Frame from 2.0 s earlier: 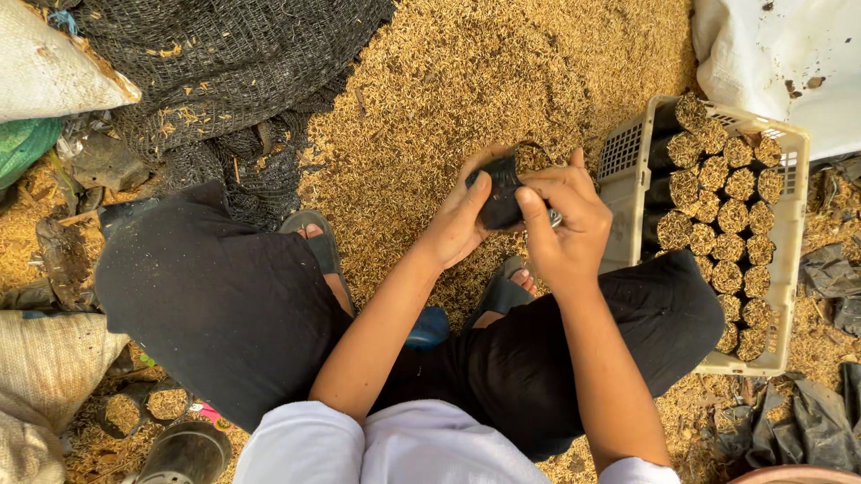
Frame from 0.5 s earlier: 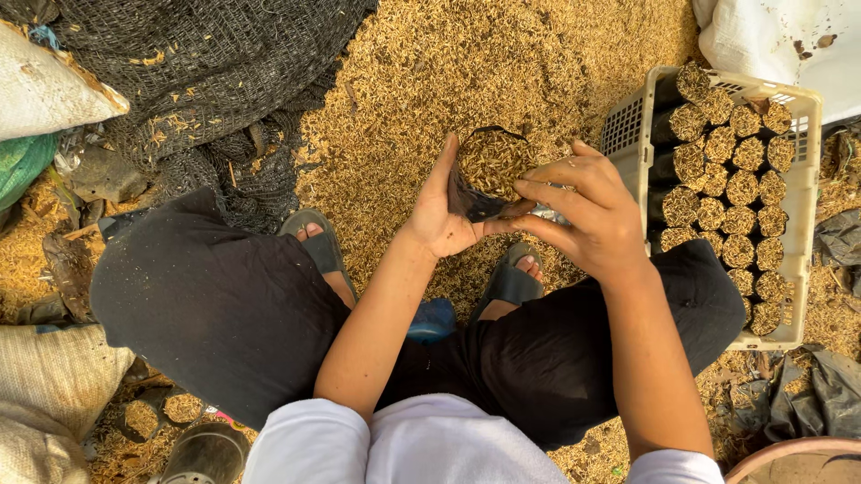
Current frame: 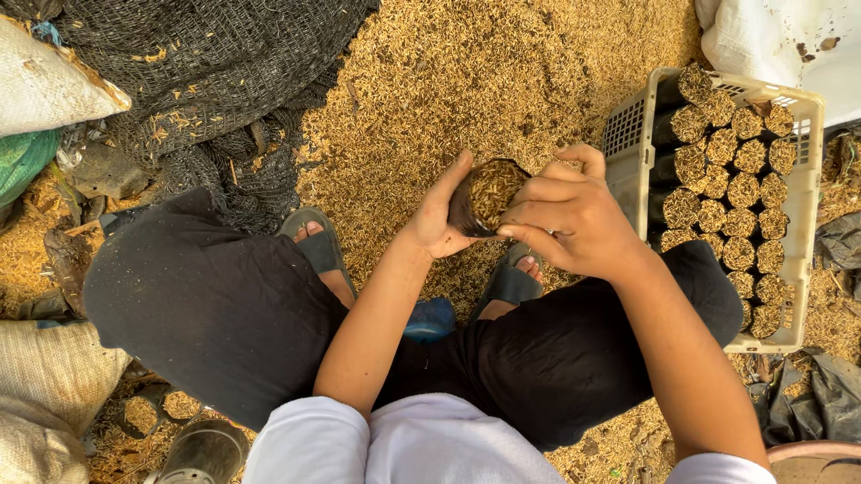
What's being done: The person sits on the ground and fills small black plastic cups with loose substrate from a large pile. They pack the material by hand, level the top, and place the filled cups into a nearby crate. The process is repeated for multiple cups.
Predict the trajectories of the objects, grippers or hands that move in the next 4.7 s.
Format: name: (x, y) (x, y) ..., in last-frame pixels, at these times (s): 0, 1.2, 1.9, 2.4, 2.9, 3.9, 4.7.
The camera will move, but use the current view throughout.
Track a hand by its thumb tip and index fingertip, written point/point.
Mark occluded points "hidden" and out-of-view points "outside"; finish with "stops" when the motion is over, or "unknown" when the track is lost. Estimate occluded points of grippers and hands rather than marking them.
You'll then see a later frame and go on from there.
black plastic cup filled with substrate: (488, 196) (565, 211) (707, 331) (706, 336) (718, 328) stops
black plastic seedling bag cup: hidden hidden (569, 210) (569, 210) (569, 210) (523, 217) (515, 149)
left hand: (459, 146)/(509, 168) (433, 154)/(485, 162) (376, 138)/(421, 153) (372, 144)/(411, 161) (367, 151)/(395, 165) (314, 193)/(320, 192) (470, 163)/(473, 139)
right hand: (502, 231)/(508, 222) (539, 165)/(529, 153) (690, 313)/(687, 304) (667, 331)/(663, 306) (698, 311)/(708, 292) (524, 234)/(538, 233) (533, 118)/(528, 103)

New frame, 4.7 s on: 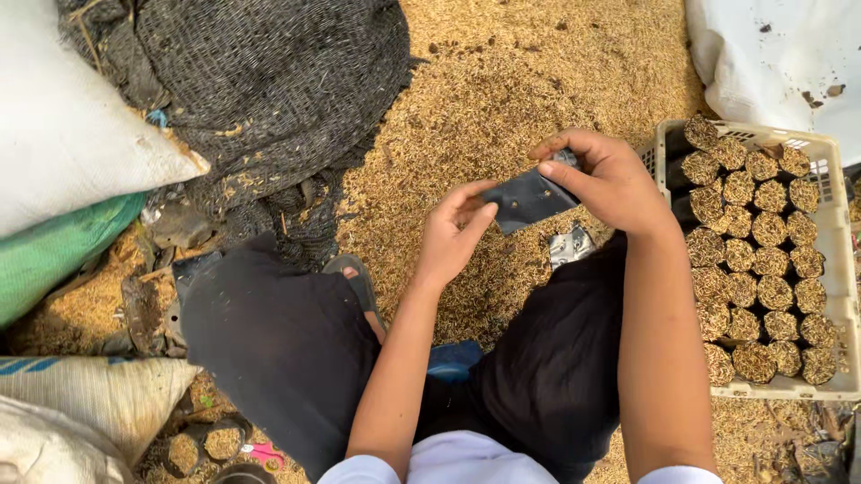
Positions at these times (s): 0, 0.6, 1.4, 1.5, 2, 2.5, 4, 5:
black plastic seedling bag cup: (530, 196) (441, 188) (459, 186) (457, 183) (465, 189) (482, 204) (456, 221) (462, 251)
left hand: (490, 210)/(492, 190) (450, 190)/(445, 197) (472, 197)/(471, 195) (471, 198)/(470, 195) (486, 210)/(483, 208) (469, 210)/(465, 204) (443, 228)/(427, 209) (441, 244)/(445, 231)
right hand: (543, 168)/(538, 156) (447, 226)/(459, 197) (479, 212)/(482, 212) (479, 212)/(483, 213) (494, 203)/(496, 202) (485, 203)/(487, 203) (472, 226)/(478, 223) (470, 242)/(473, 237)

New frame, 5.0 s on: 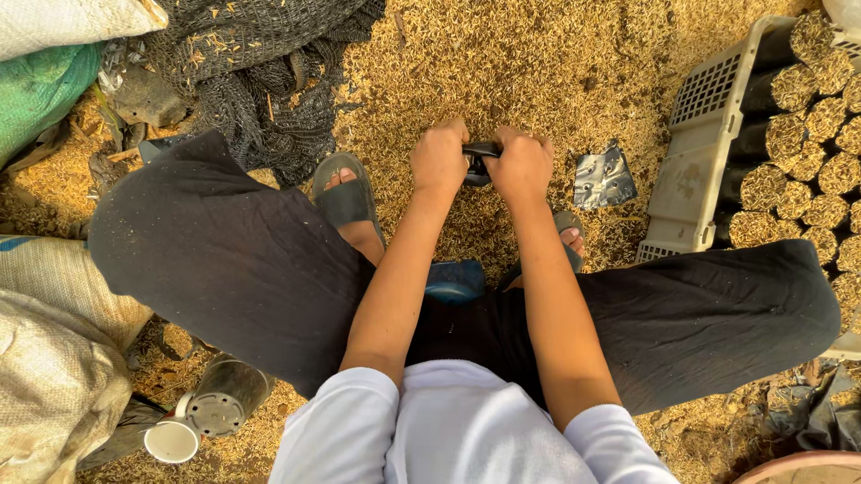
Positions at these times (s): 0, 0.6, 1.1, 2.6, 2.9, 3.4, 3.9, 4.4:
black plastic seedling bag cup: (478, 160) (480, 155) (475, 165) (414, 133) (402, 135) (377, 119) (399, 101) (415, 96)
left hand: (455, 150)/(461, 135) (463, 169)/(447, 139) (454, 166)/(451, 145) (386, 147)/(388, 127) (371, 159)/(374, 137) (346, 170)/(344, 151) (370, 168)/(366, 146) (384, 144)/(374, 114)
right hand: (489, 151)/(493, 144) (488, 161)/(497, 149) (485, 174)/(492, 151) (437, 186)/(450, 178) (407, 201)/(406, 184) (410, 47)/(435, 10) (508, 40)/(528, 15) (450, 158)/(456, 133)

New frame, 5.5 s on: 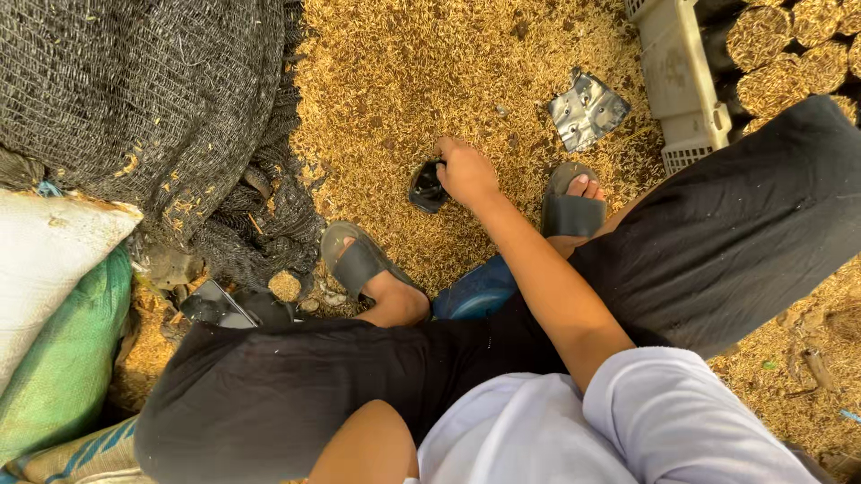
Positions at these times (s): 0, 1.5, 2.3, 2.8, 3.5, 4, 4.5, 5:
black plastic seedling bag cup: (429, 186) (423, 167) (414, 189) (398, 177) (426, 178) (410, 175) (405, 173) (400, 174)
left hand: (332, 369)/(240, 344) (415, 129)/(400, 93) (398, 193)/(395, 177) (385, 192)/(376, 169) (420, 193)/(411, 163) (405, 191)/(383, 167) (401, 192)/(380, 165) (394, 193)/(373, 170)
right hand: (440, 168)/(440, 152) (489, 139)/(492, 133) (464, 161)/(463, 157) (494, 103)/(516, 65) (425, 159)/(431, 146) (444, 219)/(435, 183) (464, 144)/(451, 144) (486, 107)/(481, 123)

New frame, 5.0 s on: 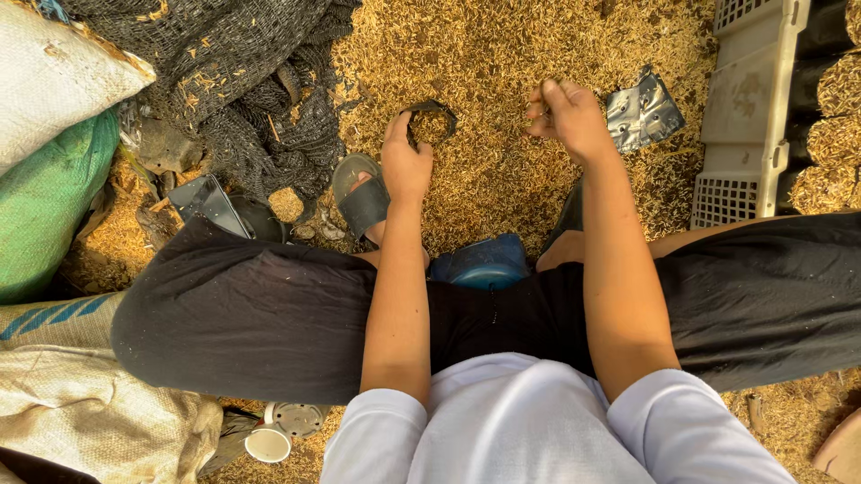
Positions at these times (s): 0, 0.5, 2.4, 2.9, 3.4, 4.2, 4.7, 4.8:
black plastic seedling bag cup: (430, 125) (422, 118) (384, 128) (391, 135) (399, 146) (351, 130) (338, 119) (336, 120)
left hand: (420, 143)/(404, 112) (415, 133)/(396, 104) (384, 141)/(357, 114) (390, 147)/(366, 121) (396, 161)/(377, 127) (354, 151)/(325, 117) (340, 143)/(307, 110) (338, 142)/(305, 110)
right hand: (545, 79)/(533, 96) (515, 65)/(511, 71) (533, 113)/(531, 101) (480, 44)/(475, 34) outside (441, 76)/(464, 50) (431, 219)/(406, 183) (454, 222)/(418, 203)

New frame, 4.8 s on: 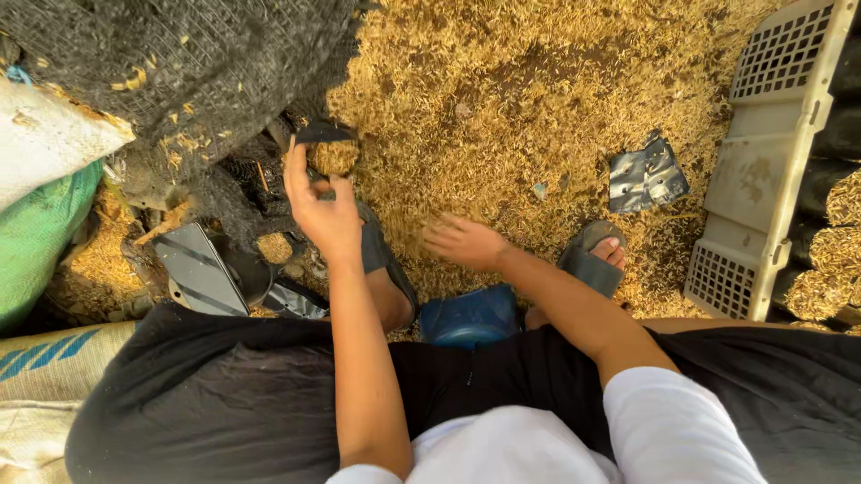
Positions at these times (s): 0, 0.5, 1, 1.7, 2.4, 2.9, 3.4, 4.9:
black plastic seedling bag cup: (330, 152) (354, 151) (420, 121) (335, 162) (374, 131) (376, 143) (351, 168) (382, 123)
left hand: (331, 176)/(297, 144) (356, 174)/(325, 139) (413, 146)/(392, 103) (342, 180)/(308, 152) (376, 154)/(341, 121) (375, 165)/(346, 131) (349, 191)/(327, 158) (382, 147)/(352, 110)
right hand: (448, 250)/(412, 230) (469, 147)/(504, 67) (545, 135)/(568, 135) (377, 149)/(360, 84) (507, 127)/(548, 90) (531, 91)/(536, 76) outside (433, 173)/(427, 169)

